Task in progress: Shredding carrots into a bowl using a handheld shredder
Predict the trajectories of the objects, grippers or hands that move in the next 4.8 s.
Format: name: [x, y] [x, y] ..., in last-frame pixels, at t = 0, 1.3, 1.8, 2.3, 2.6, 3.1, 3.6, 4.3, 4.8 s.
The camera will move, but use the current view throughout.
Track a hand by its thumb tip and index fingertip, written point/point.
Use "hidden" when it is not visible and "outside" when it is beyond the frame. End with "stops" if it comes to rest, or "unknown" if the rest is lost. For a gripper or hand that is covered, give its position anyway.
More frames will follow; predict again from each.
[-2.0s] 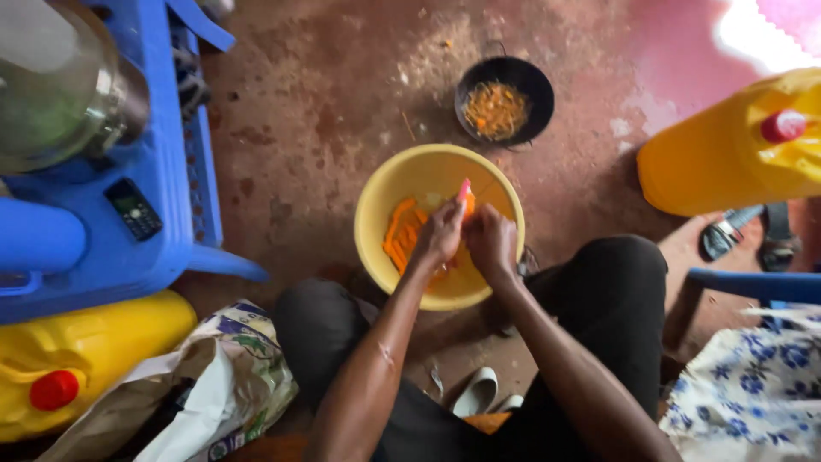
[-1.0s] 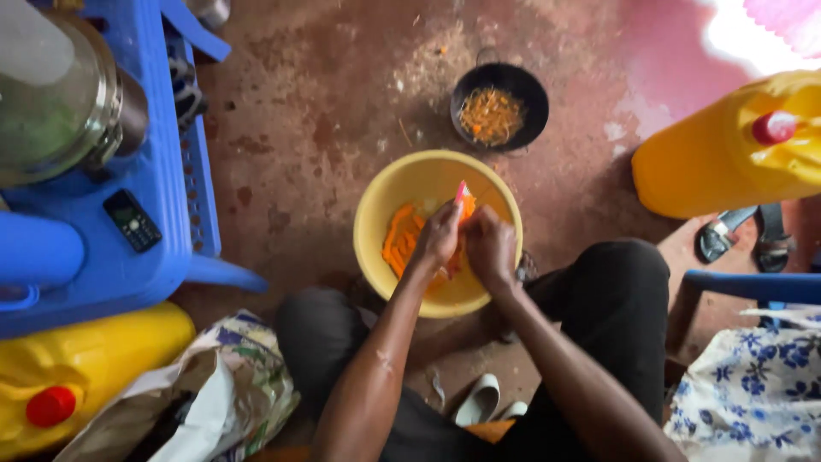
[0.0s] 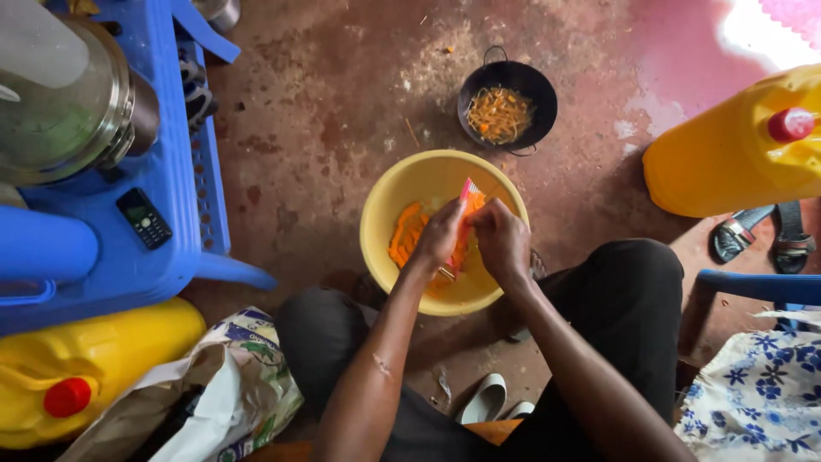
pink handheld shredder: [463, 223] [444, 216] [442, 216] [435, 200] [420, 210] [407, 202] [411, 215] [433, 214] [447, 210]
short carrot stub: [473, 219] [455, 231] [495, 189] [537, 147] hidden hidden hidden hidden hidden
peeled carrot: hidden hidden hidden hidden hidden [419, 182] [427, 266] [475, 235] [470, 235]
left hand: [462, 198]/[473, 192] [442, 194]/[445, 196] [439, 191]/[449, 210] [452, 191]/[441, 200] [429, 189]/[422, 201] [410, 194]/[412, 205] [410, 195]/[420, 210] [426, 194]/[425, 187] [443, 189]/[447, 179]
right hand: [477, 219]/[474, 218] [451, 242]/[458, 232] [481, 191]/[485, 198] [529, 148]/[533, 137] [470, 199]/[470, 194] [425, 252]/[426, 243] [431, 284]/[432, 272] [454, 228]/[451, 209] [456, 234]/[455, 224]

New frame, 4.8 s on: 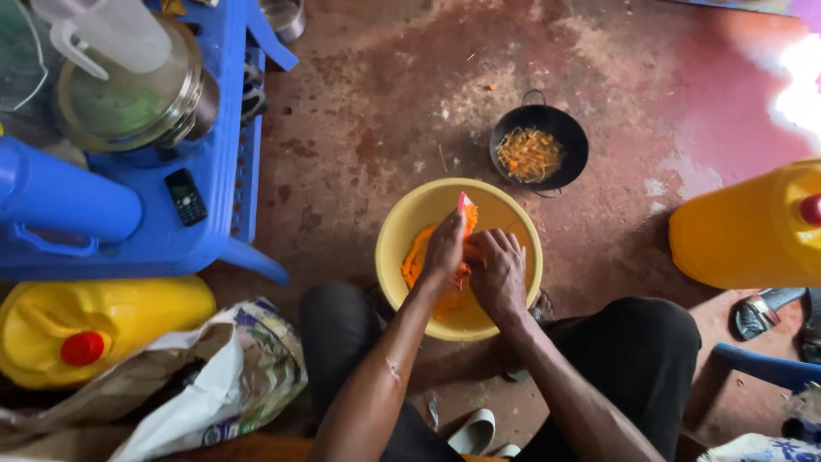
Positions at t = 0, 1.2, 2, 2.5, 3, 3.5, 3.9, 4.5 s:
pink handheld shredder: [463, 234] [461, 237] [468, 247] [467, 247] [470, 252] [462, 235] [464, 242] [451, 233]
peeled carrot: [476, 252] [472, 257] [501, 240] [497, 238] [496, 240] [480, 243] [486, 229] [457, 240]
left hand: [462, 212]/[468, 204] [461, 219]/[465, 213] [474, 228]/[479, 227] [471, 229]/[476, 229] [473, 234]/[478, 233] [462, 214]/[468, 213] [461, 223]/[465, 216] [445, 217]/[454, 212]
right hand: [468, 257]/[468, 247] [465, 266]/[468, 258] [474, 254]/[487, 240] [472, 257]/[484, 238] [479, 252]/[489, 247] [462, 257]/[470, 251] [467, 244]/[471, 237] [457, 257]/[459, 251]

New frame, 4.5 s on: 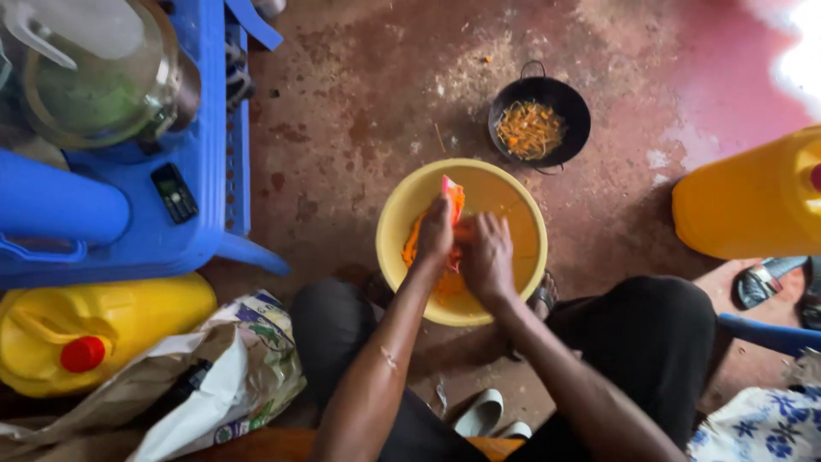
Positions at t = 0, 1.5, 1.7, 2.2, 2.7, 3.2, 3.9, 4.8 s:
pink handheld shredder: [452, 218] [464, 219] [464, 214] [467, 218] [469, 225] [474, 222] [463, 219] [465, 201]
peeled carrot: [463, 235] [473, 224] [472, 229] [476, 223] [481, 213] [487, 213] [487, 211] [475, 229]
left hand: [444, 202]/[453, 196] [464, 205]/[466, 198] [459, 199]/[465, 195] [463, 205]/[466, 200] [470, 205]/[472, 201] [478, 203]/[482, 204] [458, 189]/[463, 185] [463, 186]/[464, 178]
right hand: [458, 243]/[460, 238] [472, 227]/[476, 226] [468, 235]/[472, 238] [472, 228]/[477, 226] [480, 221]/[484, 219] [484, 219]/[493, 214] [480, 217]/[482, 203] [470, 230]/[465, 225]

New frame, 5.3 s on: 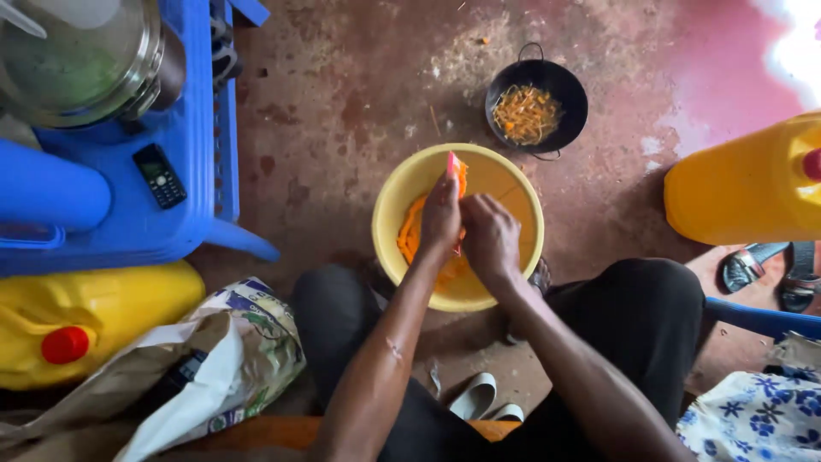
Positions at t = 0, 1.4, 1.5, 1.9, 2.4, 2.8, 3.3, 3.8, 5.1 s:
pink handheld shredder: [457, 196] [464, 199] [465, 191] [465, 198] [468, 196] [475, 202] [478, 210] [478, 207] [471, 204]
peeled carrot: [466, 213] [476, 204] [478, 204] [479, 207] [477, 214] [487, 201] [491, 201] [497, 188] [479, 214]
left hand: [455, 177]/[455, 167] [464, 183]/[465, 169] [460, 173]/[464, 159] [464, 192]/[467, 178] [460, 190]/[464, 174] [475, 181]/[479, 172] [479, 180]/[486, 173] [474, 180]/[480, 175] [471, 178]/[475, 172]
right hand: [468, 211]/[461, 217] [478, 210]/[481, 203] [482, 210]/[483, 209] [477, 213]/[472, 211] [472, 223]/[467, 216] [483, 205]/[481, 198] [489, 203]/[486, 206] [498, 195]/[493, 178] [484, 213]/[484, 211]

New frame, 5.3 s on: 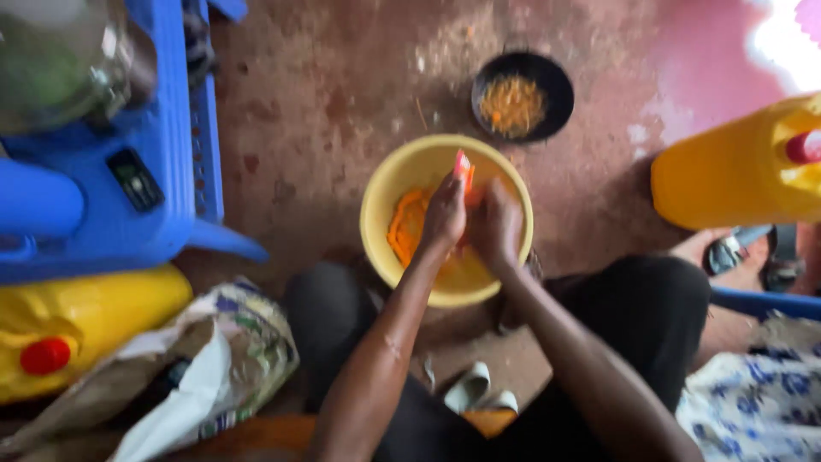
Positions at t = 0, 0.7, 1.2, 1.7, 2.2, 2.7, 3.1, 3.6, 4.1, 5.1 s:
peeled carrot: [475, 199] [468, 208] [489, 183] [470, 208] [480, 209] [473, 219] [479, 197] [472, 218] [473, 221] [475, 214]
right hand: [472, 210]/[474, 209] [464, 215]/[465, 212] [488, 195]/[488, 176] [476, 213]/[476, 206] [483, 215]/[482, 216] [472, 225]/[472, 224] [477, 209]/[480, 210] [467, 220]/[469, 225] [470, 227]/[472, 226] [472, 219]/[472, 220]

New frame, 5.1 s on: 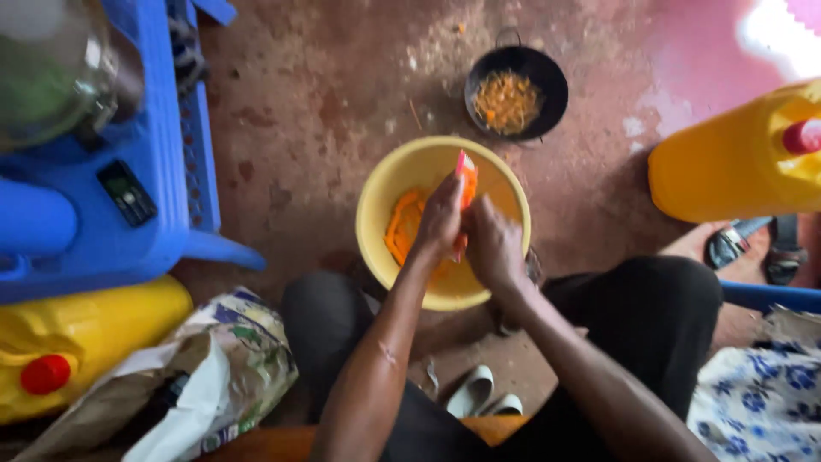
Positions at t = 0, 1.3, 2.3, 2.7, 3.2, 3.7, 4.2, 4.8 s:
left hand: [461, 173]/[469, 165] [466, 182]/[474, 172] [467, 178]/[472, 174] [459, 184]/[466, 178] [461, 182]/[469, 178] [451, 175]/[455, 183] [463, 172]/[466, 188] [457, 176]/[464, 201]
right hand: [468, 222]/[468, 223] [475, 211]/[471, 217] [476, 225]/[468, 223] [476, 221]/[464, 225] [476, 209]/[476, 209] [453, 218]/[457, 210] stops

